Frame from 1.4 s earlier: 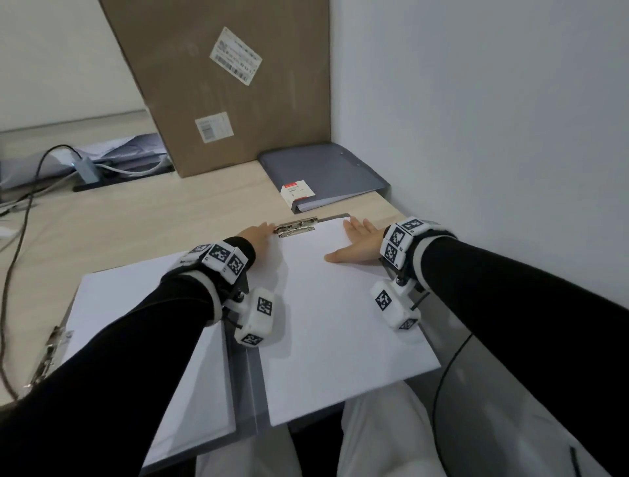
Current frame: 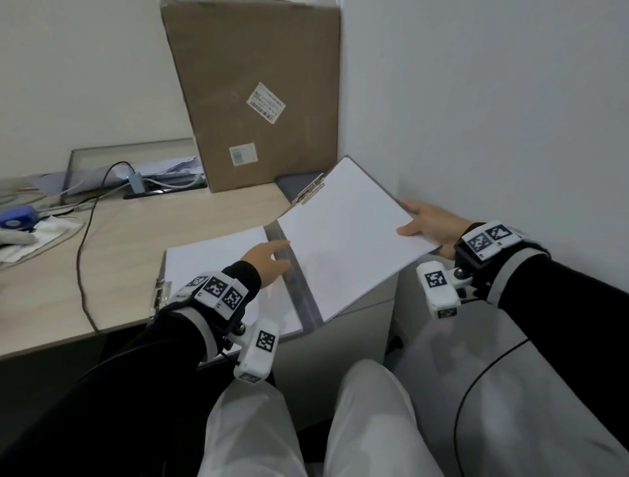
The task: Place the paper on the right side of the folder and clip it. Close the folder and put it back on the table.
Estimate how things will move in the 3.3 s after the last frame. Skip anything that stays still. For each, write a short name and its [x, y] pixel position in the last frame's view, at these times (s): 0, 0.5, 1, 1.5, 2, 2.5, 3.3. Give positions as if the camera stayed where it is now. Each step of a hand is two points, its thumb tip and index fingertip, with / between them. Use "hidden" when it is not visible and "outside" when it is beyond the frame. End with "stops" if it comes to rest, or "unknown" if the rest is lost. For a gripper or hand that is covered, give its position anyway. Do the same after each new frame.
gray clip folder with white paper: [300, 261] [303, 266] [305, 264] [329, 237] [340, 228] [319, 205] [321, 186]
left hand: [286, 260]/[288, 240] [206, 290]/[176, 278] [191, 244]/[176, 252] [292, 166]/[297, 172] [329, 232]/[315, 225] [269, 226]/[272, 242] [294, 196]/[290, 209]
right hand: [401, 235]/[382, 207] [413, 228]/[393, 205] [405, 215]/[383, 193] [372, 186]/[361, 193] [375, 218]/[363, 207] [371, 191]/[360, 194] [350, 196]/[350, 195]

